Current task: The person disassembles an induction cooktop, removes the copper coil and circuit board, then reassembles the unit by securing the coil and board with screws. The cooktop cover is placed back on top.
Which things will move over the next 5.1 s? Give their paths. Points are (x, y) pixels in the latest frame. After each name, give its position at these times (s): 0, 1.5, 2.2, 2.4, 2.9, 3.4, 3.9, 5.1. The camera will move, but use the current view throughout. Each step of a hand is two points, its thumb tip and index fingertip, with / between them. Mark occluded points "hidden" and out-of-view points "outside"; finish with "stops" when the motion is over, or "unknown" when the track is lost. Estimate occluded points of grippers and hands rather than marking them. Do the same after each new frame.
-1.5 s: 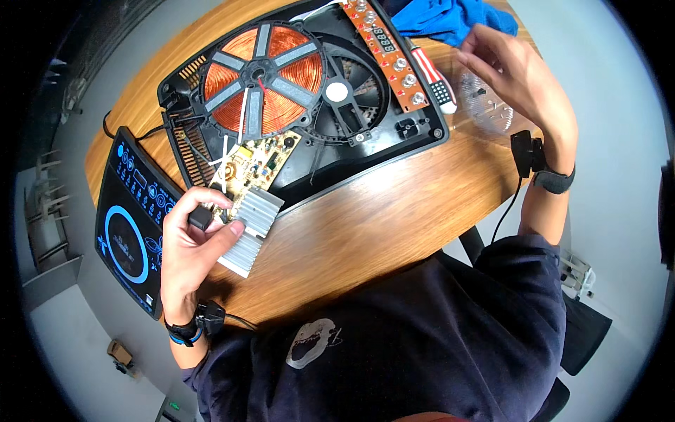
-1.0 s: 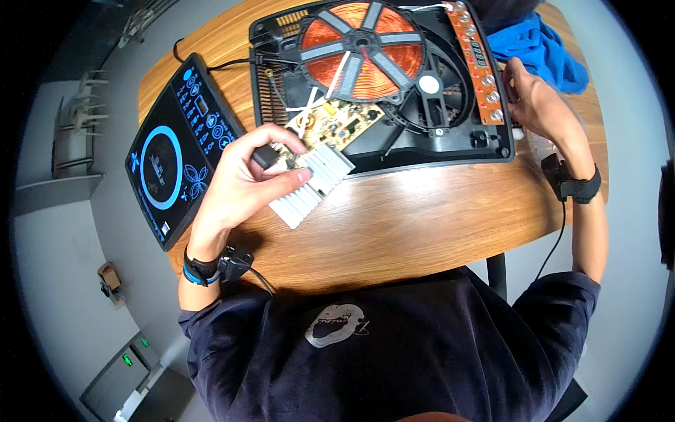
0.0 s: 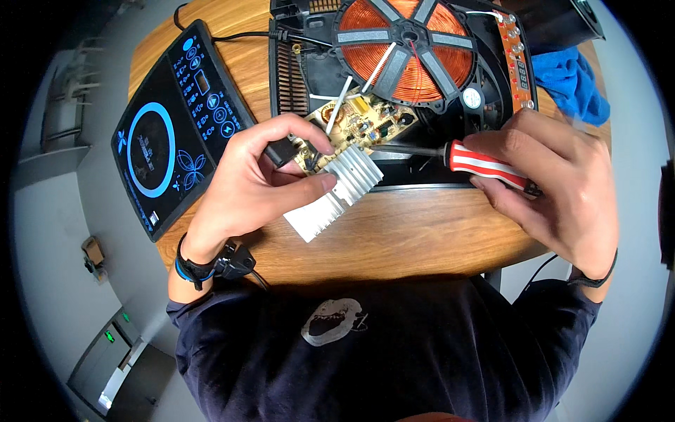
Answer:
red and white stars-and-stripes screwdriver: (471, 160) (446, 150) (430, 109) (438, 116) (439, 141) (435, 136) (429, 131) (519, 79)
left hand: (319, 185)/(322, 153) (323, 181)/(325, 152) (318, 182)/(320, 150) (321, 180)/(322, 156) (324, 174)/(324, 150) stops
right hand: (498, 184)/(496, 149) (478, 170)/(464, 137) (460, 124)/(445, 85) (464, 122)/(449, 77) (468, 138)/(465, 89) (460, 129)/(460, 75) (456, 111)/(438, 63) (545, 95)/(563, 52)

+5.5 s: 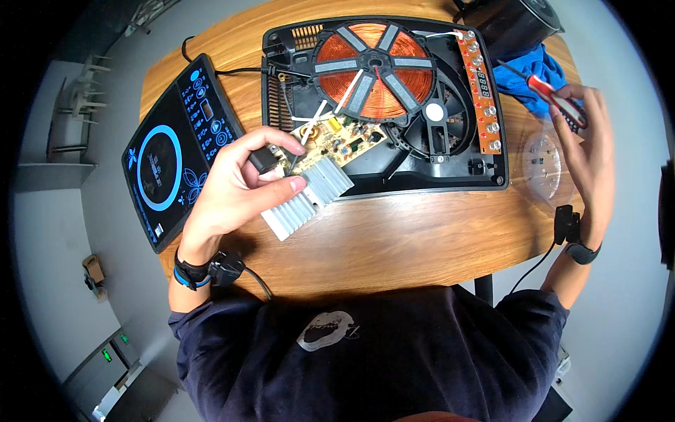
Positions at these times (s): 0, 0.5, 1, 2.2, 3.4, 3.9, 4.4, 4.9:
red and white stars-and-stripes screwdriver: (544, 92) (523, 113) (508, 144) hidden hidden hidden hidden hidden
circuit board with aluminium heat sink: (314, 166) (299, 146) (283, 127) (289, 105) (316, 55) (309, 58) (292, 101) (318, 133)
round copper induction coil: (374, 69) (374, 69) (374, 69) (399, 70) (430, 65) (427, 61) (420, 62) (418, 61)
left hand: (298, 186)/(299, 153) (275, 137)/(278, 114) (268, 144)/(240, 77) (267, 118)/(255, 68) (264, 37)/(262, 21) (272, 54)/(268, 34) (254, 109)/(248, 82) (291, 203)/(283, 138)
right hand: (555, 107)/(561, 94) (524, 150)/(522, 122) (490, 109)/(479, 65) (442, 97)/(398, 65) (484, 87)/(441, 47) (492, 81)/(443, 42) (486, 77)/(440, 46) (484, 75)/(439, 43)

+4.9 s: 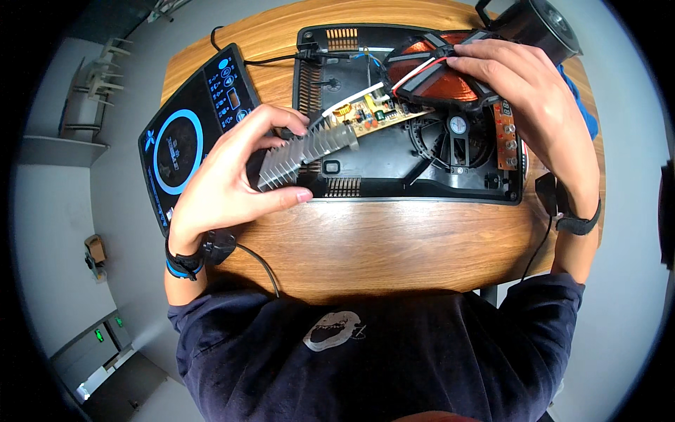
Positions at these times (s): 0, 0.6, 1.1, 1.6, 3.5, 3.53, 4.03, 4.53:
circuit board with aluminium heat sink: (340, 129) (338, 119) (375, 146) (368, 150) (360, 139) (361, 138) (362, 112) (357, 114)
round copper induction coil: (443, 68) (461, 45) (415, 52) (406, 87) (482, 150) (482, 149) (477, 119) (441, 108)
left hand: (305, 196)/(304, 131) (310, 159)/(308, 115) (334, 220)/(353, 163) (356, 92)/(374, 47) (394, 96)/(382, 75) (393, 93)/(380, 73) (384, 58)/(365, 47) (365, 57)/(344, 41)
right hand: (501, 88)/(461, 53) (499, 91)/(462, 58) (478, 89)/(434, 73) (486, 130)/(447, 116) (512, 168)/(499, 140) (512, 168)/(499, 139) (516, 141)/(498, 108) (493, 140)/(466, 98)

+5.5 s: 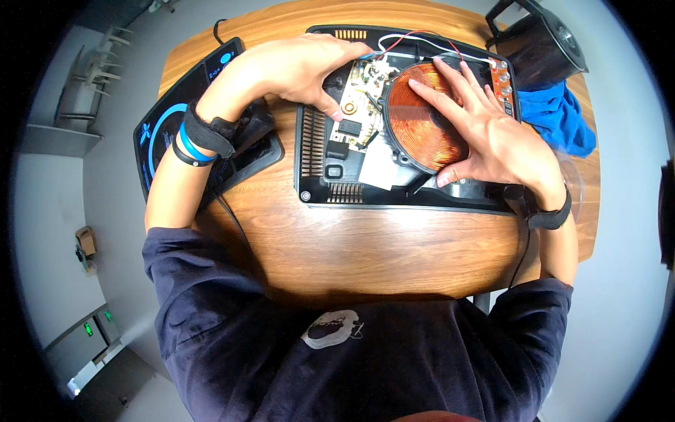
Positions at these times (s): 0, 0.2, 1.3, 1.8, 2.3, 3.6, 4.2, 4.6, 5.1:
circuit board with aluminium heat sink: (364, 121) (364, 123) (365, 128) (368, 127) (383, 69) stops
round copper induction coil: (438, 114) (435, 114) (403, 113) (400, 123) (402, 122) (391, 133) (392, 131) (390, 141) (371, 133)
left hand: (334, 108)/(372, 48) (330, 111)/(373, 46) (335, 192)/(351, 160) (331, 193)/(342, 159) (336, 168)/(340, 123) (311, 136)/(330, 106) (330, 162)/(328, 100) (323, 136)/(319, 101) (338, 88)/(336, 62)
right hand: (443, 179)/(415, 83) (447, 184)/(410, 85) (393, 168)/(398, 75) (438, 191)/(424, 84) (461, 161)/(435, 77) (460, 128)/(444, 96) (457, 159)/(410, 91) (452, 170)/(426, 96) (437, 174)/(424, 112)

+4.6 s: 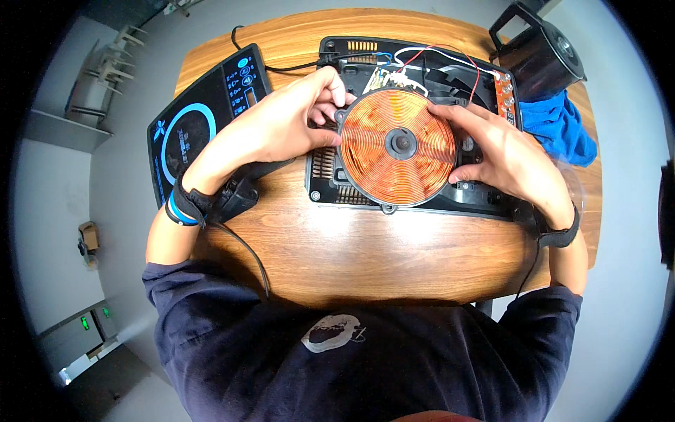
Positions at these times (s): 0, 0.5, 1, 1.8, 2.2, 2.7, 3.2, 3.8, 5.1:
round copper induction coil: (398, 146) (380, 138) (380, 137) stops
left hand: (335, 139)/(333, 106) (351, 95)/(350, 71) (345, 97)/(347, 78) (348, 98)/(350, 80) (349, 127)/(352, 85) (344, 138)/(348, 83) (345, 137)/(360, 84) (383, 193)/(412, 160) (388, 194)/(398, 172)
right hand: (456, 176)/(433, 105) (442, 180)/(430, 120) (439, 174)/(429, 115) (460, 162)/(438, 128) (452, 159)/(436, 134) (443, 154)/(438, 133) (436, 160)/(436, 141) (524, 158)/(527, 151) (557, 191)/(558, 182)

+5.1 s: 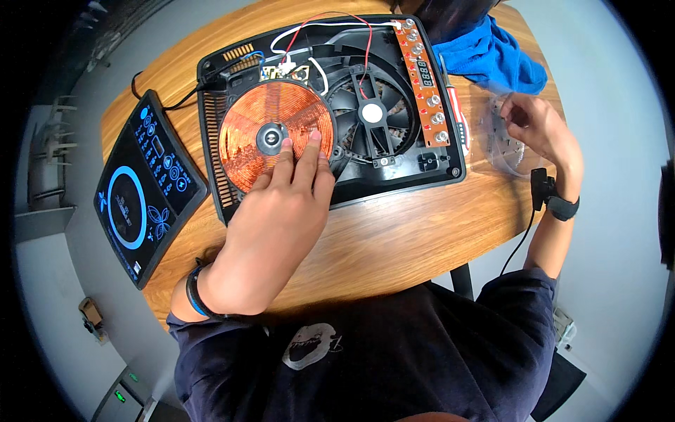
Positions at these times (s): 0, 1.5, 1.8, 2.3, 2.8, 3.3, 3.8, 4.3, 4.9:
left hand: (305, 194)/(309, 167) (287, 197)/(311, 156) (299, 202)/(313, 153) (289, 220)/(307, 157) (287, 227)/(303, 159) (283, 233)/(296, 164) stops
right hand: (513, 127)/(511, 116) (485, 104)/(483, 103) (490, 133)/(486, 116) (471, 139)/(474, 123) (485, 125)/(486, 121) (494, 136)/(488, 123) (500, 133)/(501, 125) (495, 124)/(491, 111) (493, 132)/(491, 119)

